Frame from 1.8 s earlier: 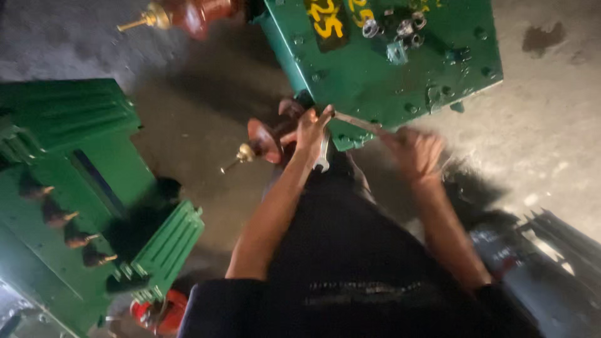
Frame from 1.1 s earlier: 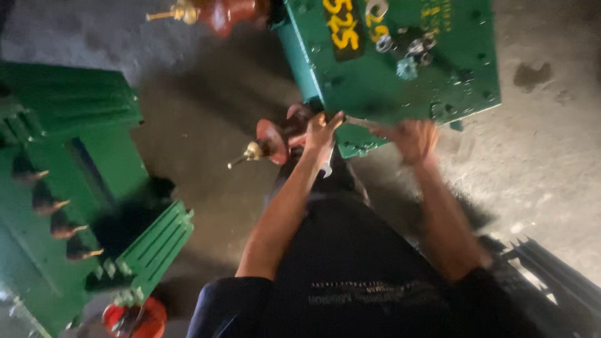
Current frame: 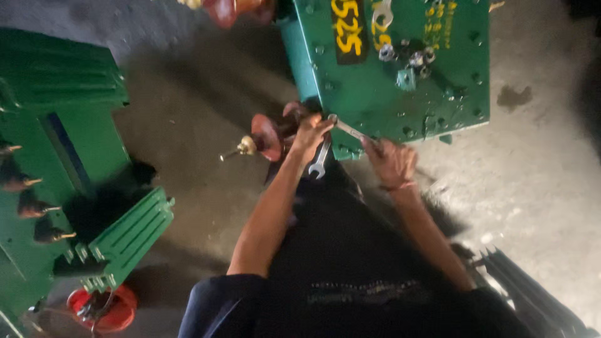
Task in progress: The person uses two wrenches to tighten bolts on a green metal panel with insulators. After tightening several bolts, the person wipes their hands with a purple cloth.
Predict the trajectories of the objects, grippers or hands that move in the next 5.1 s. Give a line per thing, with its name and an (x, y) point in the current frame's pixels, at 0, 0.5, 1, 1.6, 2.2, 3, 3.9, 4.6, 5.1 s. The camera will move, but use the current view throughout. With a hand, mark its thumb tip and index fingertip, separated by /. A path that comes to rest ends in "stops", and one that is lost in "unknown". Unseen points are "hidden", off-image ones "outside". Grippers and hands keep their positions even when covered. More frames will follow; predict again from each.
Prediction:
long double-ended ring wrench: (377, 146) (400, 117) (356, 168) (387, 104) (390, 97) stops
short open-ended wrench: (323, 153) (324, 151) (325, 157) (327, 152) (331, 149) (322, 154) (347, 146) (379, 128) (334, 150)
left hand: (338, 118)/(335, 120) (320, 104)/(325, 120) (345, 119)/(341, 118) (324, 108)/(331, 112) (334, 102)/(342, 106) (329, 98)/(341, 107) (346, 122)/(341, 113) (334, 110)/(340, 120) (323, 103)/(335, 118)
right hand: (366, 139)/(378, 151) (379, 116)/(397, 121) (356, 167)/(354, 176) (386, 105)/(395, 105) (387, 122)/(407, 118) (311, 173)/(313, 168) (347, 163)/(343, 169) (406, 127)/(403, 129) (323, 161)/(326, 145)

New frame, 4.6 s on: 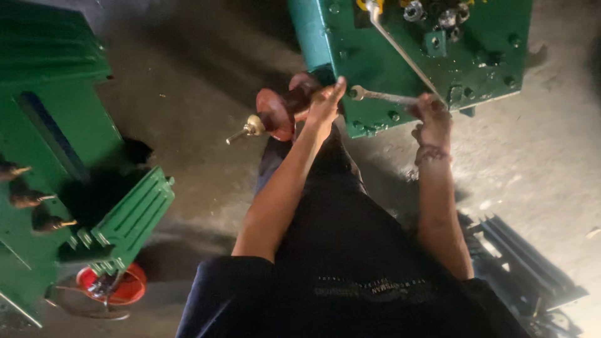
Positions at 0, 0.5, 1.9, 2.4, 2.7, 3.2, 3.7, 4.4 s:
short open-ended wrench: (393, 98) (342, 123) (330, 136) (382, 126) (426, 112) (381, 111) (390, 100) (398, 110)
left hand: (343, 79)/(348, 89) (330, 70)/(342, 87) (320, 68)/(344, 85) (339, 72)/(356, 69) (340, 68)/(354, 67) (335, 65)/(335, 61) (332, 64)/(336, 56) (322, 61)/(323, 60)
right hand: (423, 96)/(418, 98) (331, 135)/(333, 118) (326, 138)/(327, 126) (362, 147)/(387, 117) (424, 141)/(416, 137) (392, 120)/(388, 126) (384, 110)/(392, 125) (393, 125)/(411, 132)

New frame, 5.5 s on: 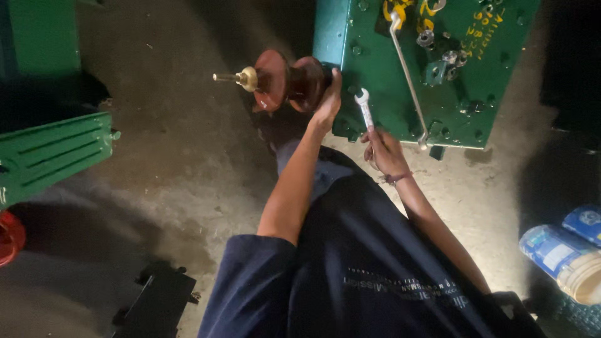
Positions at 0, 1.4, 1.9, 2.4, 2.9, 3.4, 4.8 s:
short open-ended wrench: (369, 122) (388, 46) (365, 130) (370, 120) (389, 104) (384, 57) (382, 155)
left hand: (337, 67)/(340, 65) (335, 56)/(336, 56) (343, 66)/(352, 73) (354, 80)/(350, 80) (355, 88)/(357, 88) (349, 84)/(357, 94) (332, 81)/(342, 87)
right hand: (372, 129)/(365, 142) (394, 46)/(398, 37) (372, 130)/(368, 143) (372, 127)/(372, 136) (392, 115)/(400, 105) (398, 56)/(405, 52) (375, 162)/(382, 173)

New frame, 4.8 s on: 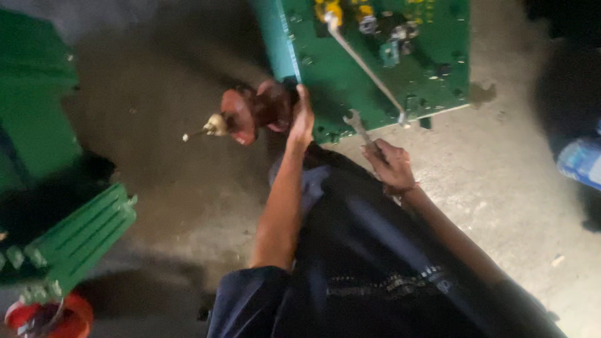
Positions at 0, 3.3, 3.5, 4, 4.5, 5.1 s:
long double-ended ring wrench: (368, 69) (368, 69) (368, 69) (372, 75) (386, 137) (372, 170)
short open-ended wrench: (368, 141) (312, 147) (317, 143) (319, 154) (322, 157) (311, 173)
left hand: (297, 86)/(311, 86) (313, 134)/(313, 128) (323, 129)/(319, 123) (315, 141)/(318, 134) (318, 135)/(318, 125) (315, 159)/(324, 161)

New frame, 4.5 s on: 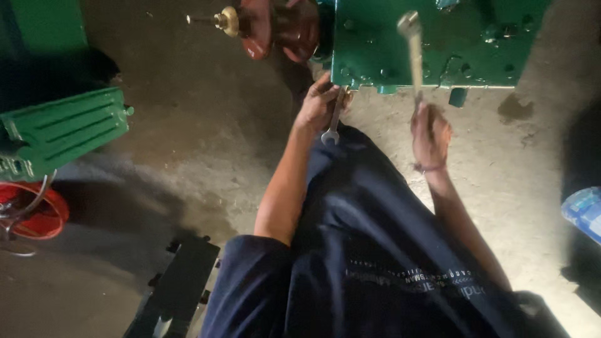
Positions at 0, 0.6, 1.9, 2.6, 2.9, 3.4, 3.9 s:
long double-ended ring wrench: (418, 94) (388, 134) (358, 139) (379, 114) (362, 136) (358, 139) (362, 132)
short open-ended wrench: (336, 112) (320, 127) (315, 112) (310, 111) (312, 111) (317, 113) (318, 112)
left hand: (339, 86)/(343, 74) (328, 113)/(337, 118) (348, 73)/(339, 63) (335, 76)/(326, 65) (337, 75)/(334, 68) (344, 73)/(335, 74) (350, 69)/(344, 69)
right hand: (423, 103)/(413, 119) (394, 144)/(386, 162) (357, 128)/(365, 147) (360, 111)/(371, 121) (356, 123)/(359, 138) (366, 128)/(372, 144) (367, 132)/(373, 139)

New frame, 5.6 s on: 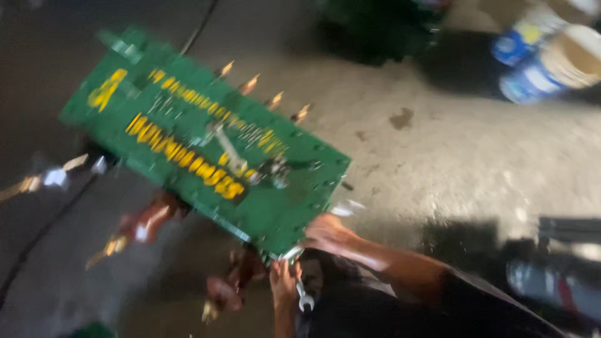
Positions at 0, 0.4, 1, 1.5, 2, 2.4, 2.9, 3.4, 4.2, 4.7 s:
long double-ended ring wrench: (319, 233) (301, 187) (296, 199) (316, 174) (269, 245) (269, 258) (271, 259) (281, 258) (287, 249) (285, 247)
short open-ended wrench: (299, 284) (291, 262) (288, 270) (271, 291) (318, 277) hidden hidden hidden (314, 281) (312, 279)
left hand: (297, 257)/(294, 252) (272, 231)/(284, 226) (276, 233)/(283, 240) (280, 246)/(282, 249) (303, 255)/(288, 243) (296, 262)/(286, 252) (287, 265)/(282, 253) (304, 265)/(302, 255) (300, 257)/(301, 248) (310, 258)/(311, 249)
right hand: (304, 240)/(317, 234) (287, 188)/(300, 181) (265, 232)/(277, 219) (295, 184)/(317, 178) (252, 253)/(267, 244) (250, 265)/(258, 256) (251, 266)/(259, 257) (267, 268)/(271, 257) (273, 258)/(280, 251) (272, 255)/(279, 249)

